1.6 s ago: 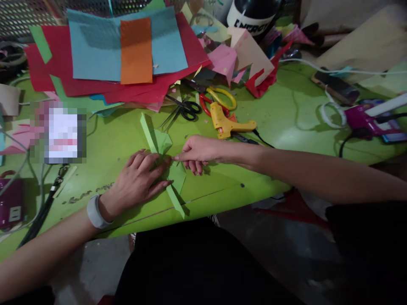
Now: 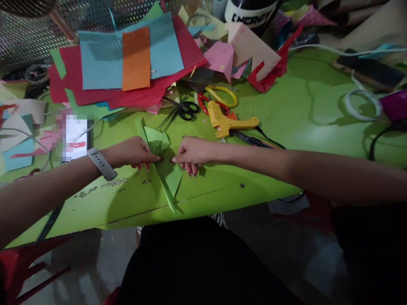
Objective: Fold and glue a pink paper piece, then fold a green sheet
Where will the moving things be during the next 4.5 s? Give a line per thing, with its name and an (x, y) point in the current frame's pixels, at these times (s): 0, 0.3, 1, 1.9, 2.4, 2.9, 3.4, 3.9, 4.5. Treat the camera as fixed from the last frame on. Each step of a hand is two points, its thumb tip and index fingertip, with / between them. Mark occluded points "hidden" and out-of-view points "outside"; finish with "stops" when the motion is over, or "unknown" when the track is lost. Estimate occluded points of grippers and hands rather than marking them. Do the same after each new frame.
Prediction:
folded green paper: (162, 163) (162, 163) (162, 163) (153, 157) (159, 153) (150, 169) (152, 167) (150, 162) (141, 161)
left hand: (163, 160)/(146, 169) (162, 160)/(145, 169) (141, 151)/(149, 141) (142, 167)/(141, 167) (141, 168)/(152, 157) (134, 158)/(122, 143) (143, 163)/(136, 143) (150, 163)/(140, 133) unknown
right hand: (169, 164)/(181, 170) (167, 165)/(182, 170) (169, 163)/(181, 168) (161, 159)/(164, 157) (167, 155)/(170, 154) (171, 188)/(169, 184) (168, 190)/(164, 192) (166, 187)/(160, 192) (159, 187)/(144, 185)

